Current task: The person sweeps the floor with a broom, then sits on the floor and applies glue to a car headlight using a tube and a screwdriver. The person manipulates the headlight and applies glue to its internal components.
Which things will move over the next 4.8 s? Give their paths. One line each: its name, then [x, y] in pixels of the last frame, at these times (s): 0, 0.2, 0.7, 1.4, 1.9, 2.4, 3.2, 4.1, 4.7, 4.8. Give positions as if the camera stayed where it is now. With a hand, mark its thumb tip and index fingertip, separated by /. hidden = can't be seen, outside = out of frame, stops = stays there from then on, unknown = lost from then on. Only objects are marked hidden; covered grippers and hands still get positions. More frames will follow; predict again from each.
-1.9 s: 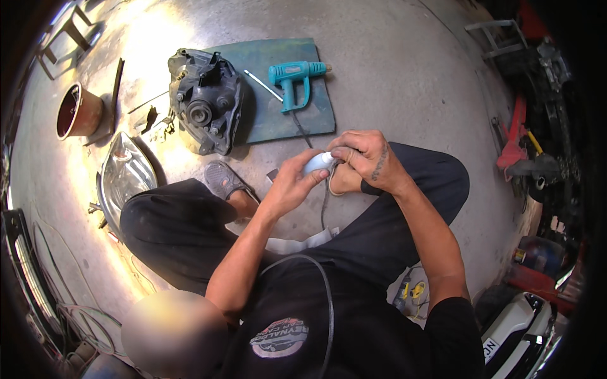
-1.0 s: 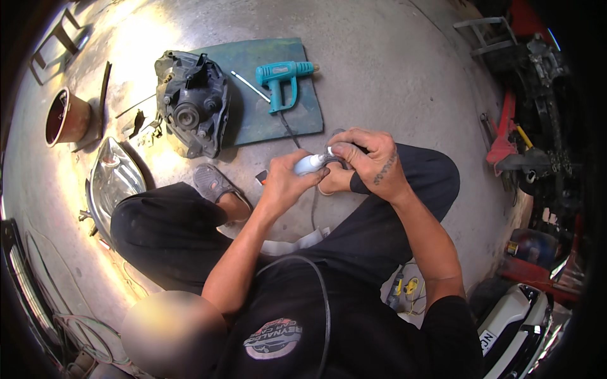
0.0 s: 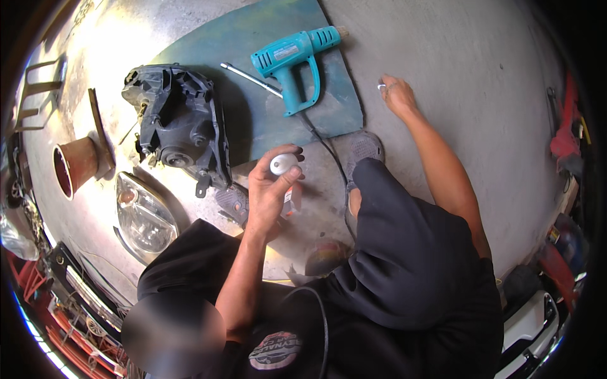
small white glue bottle: [283, 165] [287, 162] [291, 173] [310, 153] [314, 142] [334, 126] [314, 129] [304, 147] [304, 160] [301, 160]
car headlight with black housing: [180, 123] [180, 123] [180, 123] [180, 123] [182, 120] [186, 120] [247, 138] [229, 165] stops
left hand: [301, 168]/[296, 151] [304, 168]/[301, 149] [303, 183]/[299, 161] [235, 147]/[220, 121] [173, 112]/[157, 110] [162, 129]/[162, 130] [260, 168]/[229, 156] [235, 196]/[201, 137] [240, 194]/[207, 148] [238, 195]/[205, 148]
right hand: [386, 88]/[385, 85] [387, 90]/[385, 83] [314, 180]/[287, 156] [317, 166]/[297, 145] [317, 155]/[304, 137] [336, 139]/[322, 119] [319, 144]/[295, 117] [315, 161]/[288, 145] [318, 173]/[291, 156] [316, 173]/[288, 156]

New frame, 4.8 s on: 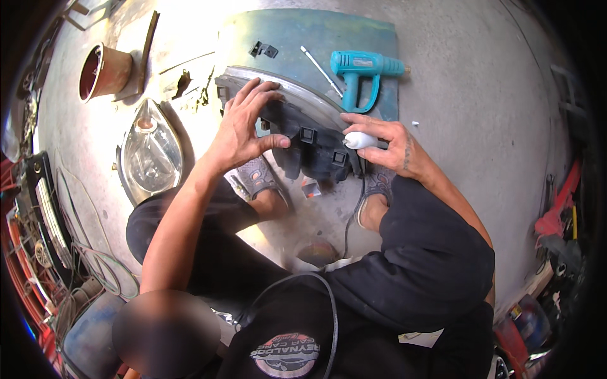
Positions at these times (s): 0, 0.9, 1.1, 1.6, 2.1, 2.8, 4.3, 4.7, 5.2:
small white glue bottle: [359, 140] [356, 131] [355, 125] [352, 125] [359, 127] [368, 116] [348, 123] [366, 139] [366, 124]
car headlight with black housing: [292, 124] [293, 121] [293, 119] [295, 117] [290, 117] [308, 108] [307, 105] [291, 105] [292, 102]
left hand: [293, 148]/[279, 97] [287, 144]/[275, 94] [285, 135]/[272, 86] [271, 128]/[260, 81] [285, 132]/[269, 83] [278, 105]/[266, 63] [271, 110]/[259, 90] [280, 125]/[266, 108] [315, 139]/[291, 121]
right hand: [367, 155]/[350, 133] [360, 145]/[343, 125] [359, 139]/[343, 121] [356, 139]/[340, 121] [364, 143]/[347, 123] [367, 128]/[355, 103] [353, 136]/[340, 115] [368, 151]/[355, 130] [371, 139]/[355, 117]

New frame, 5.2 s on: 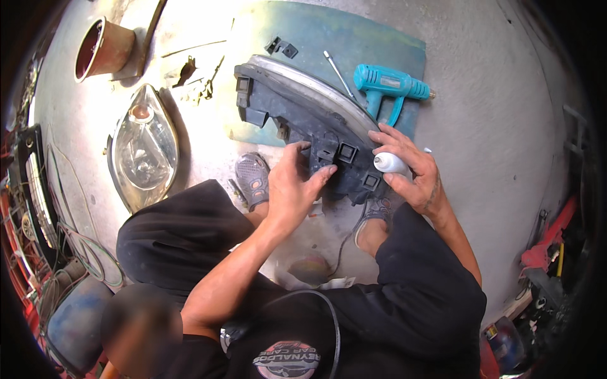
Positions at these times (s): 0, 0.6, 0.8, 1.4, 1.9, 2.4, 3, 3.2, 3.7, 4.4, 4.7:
small white glue bottle: [390, 163] [382, 171] [380, 174] [390, 170] [386, 173] [380, 172] [391, 124] [398, 117] [400, 119] [387, 143] [387, 153]
car headlight with black housing: [313, 127] [309, 130] [310, 132] [314, 133] [315, 134] [317, 134] [333, 128] [329, 120] [331, 119] [326, 126] [323, 127]
left hand: [330, 167]/[305, 142] [321, 156]/[314, 168] [318, 153]/[310, 164] [312, 167]/[308, 146] [317, 177]/[313, 148] [313, 179]/[311, 154] [316, 129]/[305, 106] [325, 129]/[312, 98] [322, 139]/[317, 101] [309, 130]/[307, 123] [311, 143]/[305, 130]
right hand: [392, 180]/[379, 153] [395, 190]/[383, 166] [392, 190]/[379, 167] [386, 190]/[374, 162] [379, 188]/[368, 161] [375, 186]/[364, 159] [380, 135]/[371, 107] [387, 125]/[378, 102] [386, 128]/[381, 103] [374, 157]/[369, 130] [374, 167]/[368, 139]

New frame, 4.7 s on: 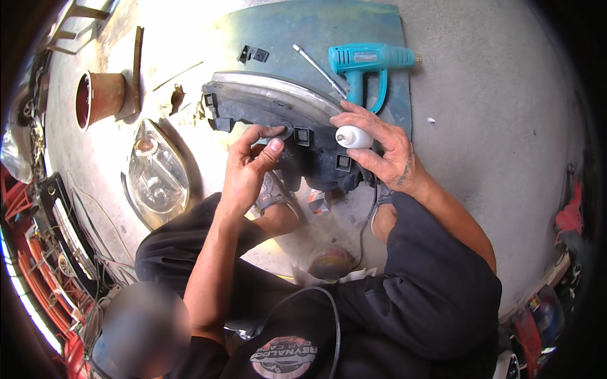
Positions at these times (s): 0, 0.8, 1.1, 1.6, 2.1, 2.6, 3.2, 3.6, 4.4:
small white glue bottle: [354, 137] [350, 145] [398, 110] [435, 101] [429, 106] stops
car headlight with black housing: [292, 125] [288, 131] [303, 141] [314, 139] [298, 137] [281, 145] [283, 139] [285, 146] [279, 147]
metal socket extension bar: [321, 71] [321, 71] [321, 71] [321, 71] [321, 71] [321, 71] [313, 65] [320, 113] [243, 229]
left hand: [284, 143]/[281, 131] [286, 159]/[265, 103] [275, 162]/[258, 108] [284, 167]/[258, 108] [291, 162]/[270, 104] [296, 177]/[277, 127] [304, 174]/[289, 124] [304, 172]/[282, 104] [303, 180]/[281, 110]
right hand: [354, 154]/[342, 125] [353, 160]/[339, 130] [393, 123]/[387, 101] [429, 103]/[434, 95] [453, 125]/[455, 106] [341, 87]/[343, 88] [337, 72]/[346, 73] [407, 123]/[397, 100] [367, 213]/[342, 175]

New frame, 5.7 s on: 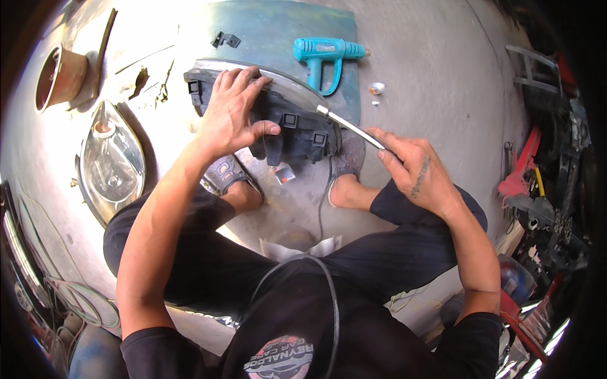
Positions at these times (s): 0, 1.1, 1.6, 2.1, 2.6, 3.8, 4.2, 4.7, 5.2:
car headlight with black housing: [267, 112] [261, 111] [259, 110] [256, 109] [275, 109] [306, 107] [305, 107] [305, 94] [299, 86]
metal socket extension bar: [354, 129] [298, 123] [300, 121] [290, 114] [424, 101] [375, 152] stops
left hand: [281, 133]/[263, 77] [279, 133]/[263, 80] [280, 131]/[268, 81] [285, 128]/[267, 77] [285, 124]/[267, 70] [286, 87]/[267, 49] [288, 89]/[270, 48] [291, 93]/[278, 50] [309, 92]/[291, 50]
right hand: [382, 155]/[367, 129] [335, 167]/[309, 137] [342, 168]/[324, 153] [336, 165]/[320, 152] [439, 120]/[427, 105] [403, 164]/[407, 165] [401, 158]/[403, 164] [405, 161]/[409, 163] [364, 87]/[363, 86]

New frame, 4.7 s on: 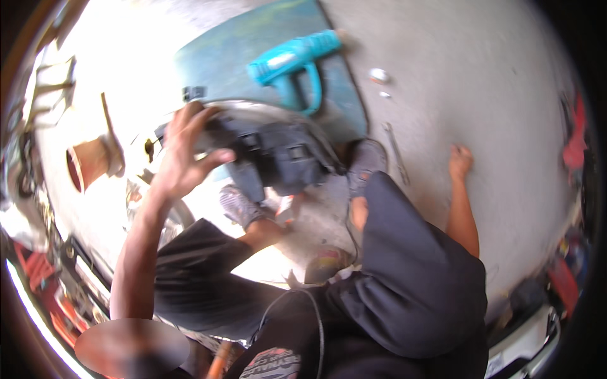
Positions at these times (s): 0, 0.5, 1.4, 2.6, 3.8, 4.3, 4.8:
car headlight with black housing: [254, 148] [237, 149] [223, 150] stops
left hand: [231, 162]/[208, 111] [246, 156]/[217, 107] stops
right hand: [447, 142]/[453, 143] [312, 115]/[314, 111] [248, 135]/[242, 133] [239, 141]/[239, 135] [255, 132]/[243, 131] [252, 137]/[249, 137] [253, 133]/[233, 133]

